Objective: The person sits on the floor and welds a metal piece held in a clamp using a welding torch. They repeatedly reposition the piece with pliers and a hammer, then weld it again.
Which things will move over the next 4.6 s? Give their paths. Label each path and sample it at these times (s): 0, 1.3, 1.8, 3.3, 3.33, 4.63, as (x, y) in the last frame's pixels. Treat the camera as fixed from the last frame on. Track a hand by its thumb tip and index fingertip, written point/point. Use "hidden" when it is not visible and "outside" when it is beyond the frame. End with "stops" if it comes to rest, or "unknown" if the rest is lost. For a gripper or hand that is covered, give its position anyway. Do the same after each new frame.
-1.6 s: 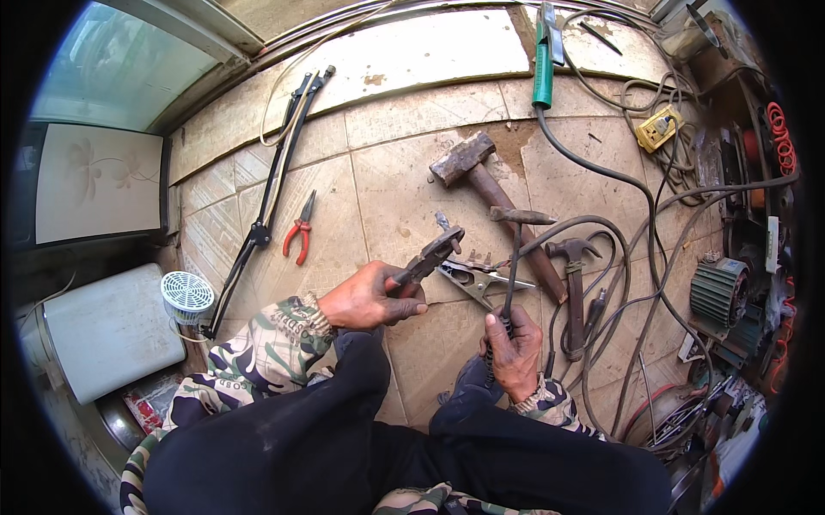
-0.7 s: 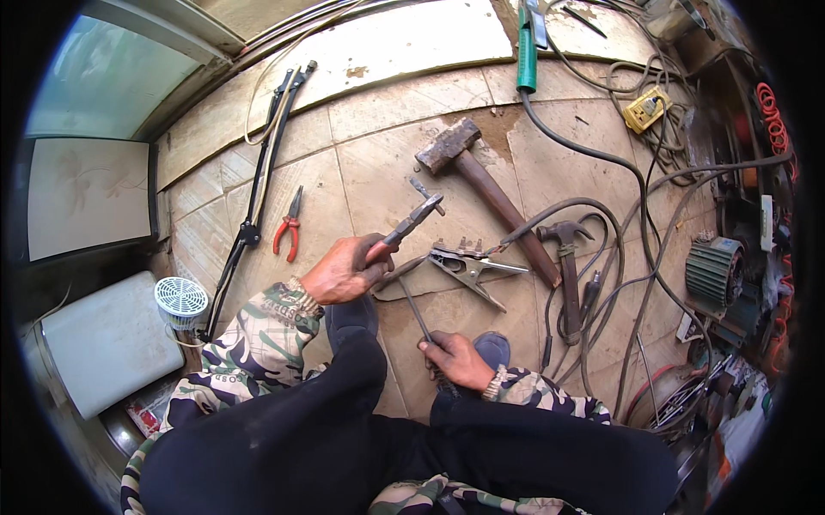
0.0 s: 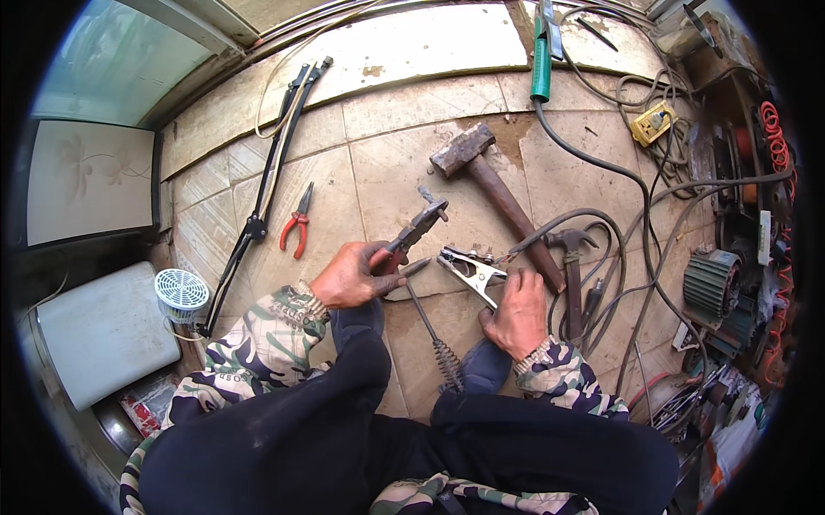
red-handled combination pliers: (407, 237) (441, 274) (429, 227) (416, 201) (419, 203) (422, 190)
small metal rod workpiece: (433, 203) (476, 245) (468, 202) (458, 182) (462, 184) (468, 177)
metal ground clamp with cable: (477, 274) (471, 274) (471, 242) (452, 217) stops
green welding electrode holder: (543, 49) (543, 49) (543, 49) (582, 33) (602, 37) (633, 163)
left hand: (402, 280)/(394, 269) (429, 308)/(422, 293) (413, 254)/(406, 241) (398, 225)/(391, 215) (401, 224)/(394, 214) (398, 208)/(394, 197)
right hand: (487, 310)/(509, 273) (480, 299)/(498, 265) (560, 230)/(573, 217) (570, 75)/(579, 74) (586, 79)/(595, 76) (622, 240)/(629, 215)

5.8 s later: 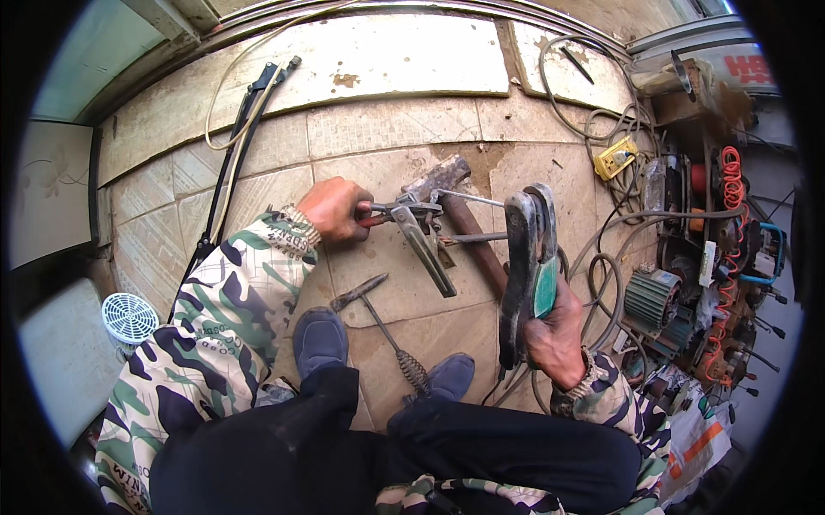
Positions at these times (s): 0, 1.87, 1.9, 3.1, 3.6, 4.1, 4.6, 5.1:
red-handled combination pliers: (383, 212) (382, 215) (381, 215) (380, 215) (379, 224) (371, 219) (392, 261) (385, 231)
small metal rod workpiece: (433, 201) (431, 204) (430, 203) (430, 203) (426, 215) (419, 207) (425, 236) (427, 204)
spring-handled chipping hammer: (385, 332) (385, 332) (385, 332) (385, 332) (385, 332) (385, 332) (380, 323) (441, 358)
metal ground clamp with cable: (424, 245) (427, 249) (427, 249) (420, 248) (418, 256) (413, 251) (431, 268) (432, 242)
green welding electrode holder: (534, 268) (569, 256) (569, 256) (539, 255) (538, 117) (501, 96) stops
left hand: (361, 231)/(358, 220) (363, 223)/(361, 217) (363, 224)/(359, 218) (357, 232)/(353, 221) (360, 237)/(348, 227) (354, 233)/(348, 223) (373, 291)/(366, 281) (374, 264)/(361, 258)
right hand: (527, 311)/(530, 290) (542, 291)/(545, 267) (544, 291)/(543, 268) (530, 295)/(528, 269) (523, 113)/(526, 120) (539, 187)/(549, 184) (401, 362)/(410, 344) (456, 393)/(454, 374)

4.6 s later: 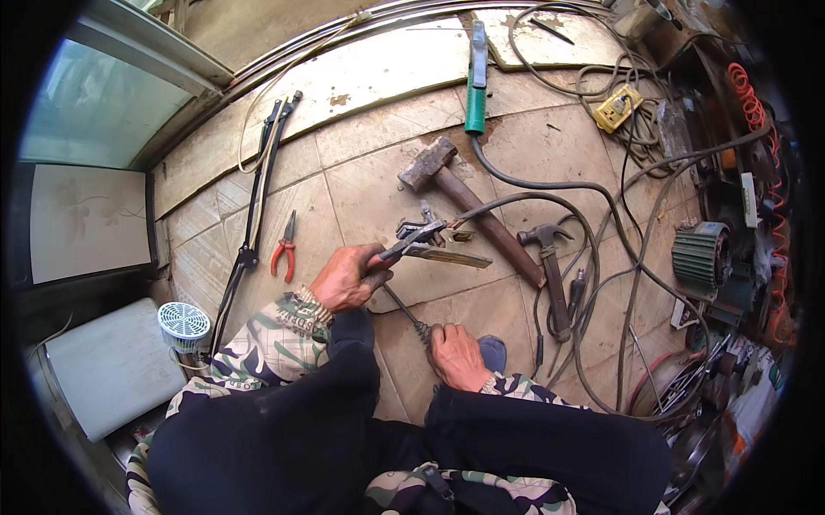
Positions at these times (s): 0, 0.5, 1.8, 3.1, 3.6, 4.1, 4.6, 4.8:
red-handled combination pliers: (402, 246) (393, 220) (390, 210) (389, 215) (388, 216) (379, 236) (394, 268) (398, 271)
small metal rod workpiece: (429, 219) (427, 190) (431, 193) (431, 200) (431, 196) (406, 202) (423, 238) (429, 239)
spring-handled chipping hammer: (407, 313) (459, 336) (481, 210) (483, 199) (501, 197) (460, 335) (447, 301) (447, 301)
metal ground clamp with cable: (441, 248) (437, 227) (425, 224) (424, 230) (430, 230) (432, 233) (444, 276) (453, 278)
left hand: (387, 275)/(381, 267) (387, 251)/(376, 247) (376, 227)/(372, 221) (373, 232)/(370, 224) (374, 237)/(371, 230) (389, 273)/(377, 269) (389, 301)/(381, 297) (397, 304)/(393, 298)
right hand: (432, 352)/(439, 332) (480, 375)/(481, 357) (498, 261)/(507, 252) (528, 230)/(525, 214) (518, 244)/(525, 236) (490, 361)/(489, 347) (467, 295)/(474, 249) (482, 296)/(489, 267)

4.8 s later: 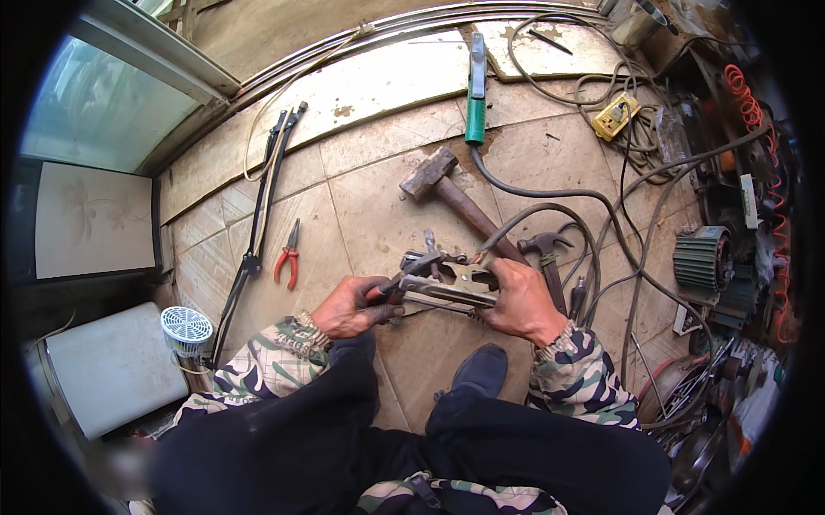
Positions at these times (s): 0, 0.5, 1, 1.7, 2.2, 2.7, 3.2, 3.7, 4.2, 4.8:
red-handled combination pliers: (400, 278) (385, 231) (414, 263) (413, 256) (399, 245) (398, 218) (399, 217) (401, 218) (403, 212) (396, 212)
small metal rod workpiece: (431, 247) (395, 197) (441, 226) (442, 227) (431, 220) (430, 202) (430, 199) (433, 199) (435, 200) (415, 180)
spring-handled chipping hammer: (449, 309) (449, 309) (449, 309) (447, 311) (460, 319) (474, 228) (469, 211) (461, 209) (463, 208) (471, 199)
metal ground clamp with cable: (454, 283) (528, 280) (552, 308) (552, 292) stops
left hand: (398, 311)/(394, 305) (386, 268)/(381, 260) (399, 289)/(394, 280) (385, 275)/(383, 266) (377, 259)/(371, 257) (380, 237)/(370, 233) (384, 241)/(369, 239) (383, 242)/(378, 234) (377, 232)/(372, 225) (399, 253)/(392, 251)
right hand: (483, 304)/(490, 275) (555, 319)/(566, 285) (562, 334)/(577, 299) (484, 335)/(488, 316) (478, 361)/(488, 355) (481, 285)/(495, 278) (486, 270)/(493, 270) (482, 259)/(493, 249) (491, 255)/(497, 248) (483, 250)/(484, 264)

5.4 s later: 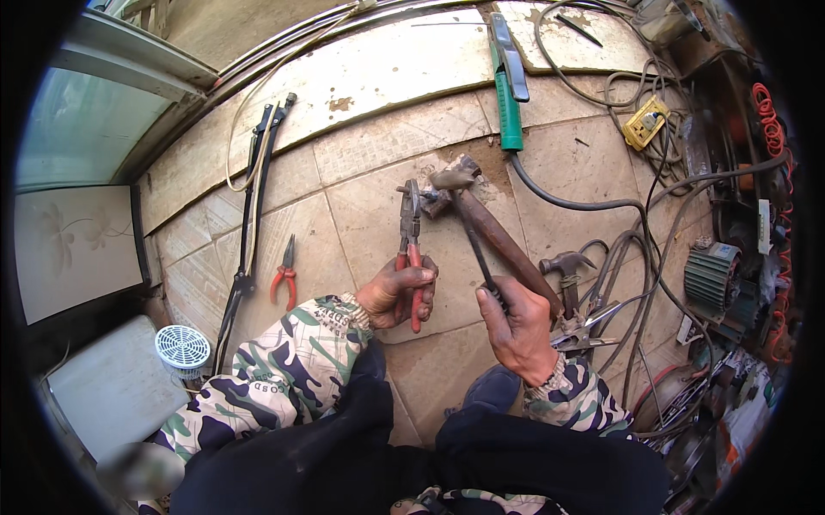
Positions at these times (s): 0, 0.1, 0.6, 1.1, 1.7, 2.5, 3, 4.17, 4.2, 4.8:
spring-handled chipping hammer: (476, 247) (466, 244) (481, 241) (474, 238) (472, 240) (467, 236) (471, 241) (489, 232) (493, 233) (499, 253)
left hand: (429, 271)/(428, 278) (431, 271)/(428, 278) (429, 273)/(428, 279) (406, 248)/(421, 257) (409, 266)/(402, 267) (402, 264)/(392, 264) (419, 263)/(404, 263) (424, 250)/(411, 261) (425, 249)/(411, 260) (420, 250)/(398, 253)
right hand: (480, 293)/(488, 288) (478, 291)/(486, 286) (486, 285)/(497, 293) (479, 281)/(491, 291) (479, 282)/(491, 290) (473, 286)/(484, 288) (480, 289)/(491, 291) (484, 284)/(491, 288) (485, 286)/(491, 292) (492, 290)/(488, 305)

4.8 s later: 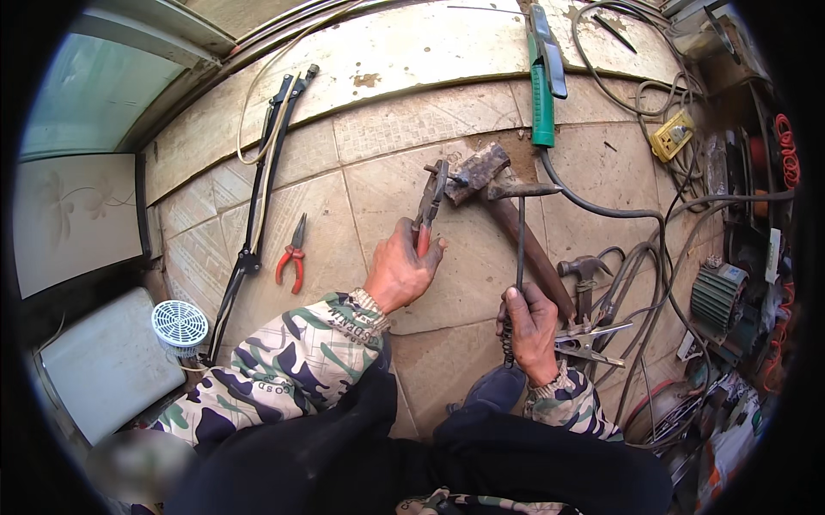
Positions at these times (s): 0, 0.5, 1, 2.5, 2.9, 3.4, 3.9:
red-handled combination pliers: (427, 212) (424, 219) (415, 215) (397, 289) (417, 213) (430, 213) (431, 212)
small metal rod workpiece: (446, 175) (448, 193) (461, 212) (410, 217) (437, 166) (442, 174) (444, 173)
spring-handled chipping hammer: (521, 251) (518, 255) (516, 253) (487, 345) (504, 319) (510, 237) (492, 230)
left hand: (440, 241)/(415, 241) (414, 237)/(394, 224) (387, 206)/(380, 201) (369, 321)/(392, 340) (434, 255)/(418, 261) (450, 240)/(436, 252) (451, 242)/(436, 254)
right hand: (510, 289)/(504, 303) (505, 293)/(502, 305) (504, 294)/(501, 305) (478, 383)/(482, 385) (498, 368)/(504, 359) (494, 295)/(502, 286) (491, 292)/(497, 283)

